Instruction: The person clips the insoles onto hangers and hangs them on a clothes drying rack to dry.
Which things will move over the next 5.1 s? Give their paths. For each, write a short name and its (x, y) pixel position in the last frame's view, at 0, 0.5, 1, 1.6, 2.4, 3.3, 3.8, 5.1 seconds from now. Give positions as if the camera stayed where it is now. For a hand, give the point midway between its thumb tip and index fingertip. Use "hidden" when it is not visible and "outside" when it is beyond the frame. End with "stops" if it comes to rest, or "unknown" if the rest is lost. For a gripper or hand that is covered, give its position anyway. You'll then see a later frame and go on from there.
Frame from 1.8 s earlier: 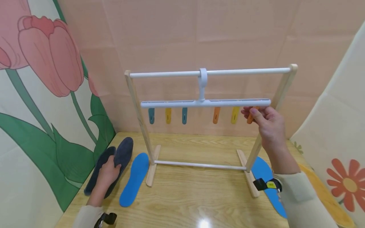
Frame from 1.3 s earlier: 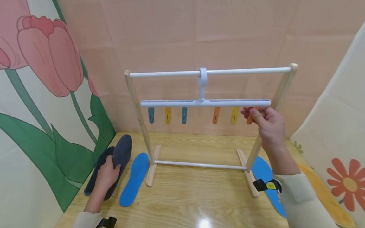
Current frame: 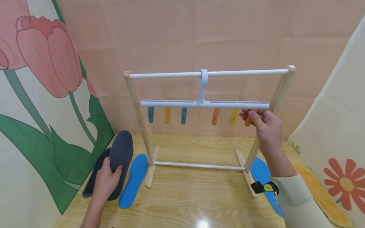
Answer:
dark gray insole: (120, 164) (126, 162) (137, 161) (148, 159) (160, 159) (171, 159) (178, 161) (192, 162)
left hand: (126, 162) (134, 160) (145, 160) (156, 159) (166, 157) (178, 159) (184, 159) (198, 162)

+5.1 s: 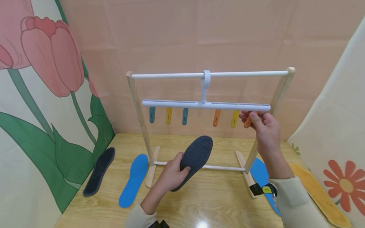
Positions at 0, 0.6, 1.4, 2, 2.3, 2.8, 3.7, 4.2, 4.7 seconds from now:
dark gray insole: (192, 162) (198, 162) (205, 162) (212, 161) (215, 160) (219, 158) (225, 156) (228, 154) (230, 153)
left hand: (198, 162) (204, 162) (211, 161) (218, 159) (220, 158) (225, 156) (232, 153) (234, 152) (236, 151)

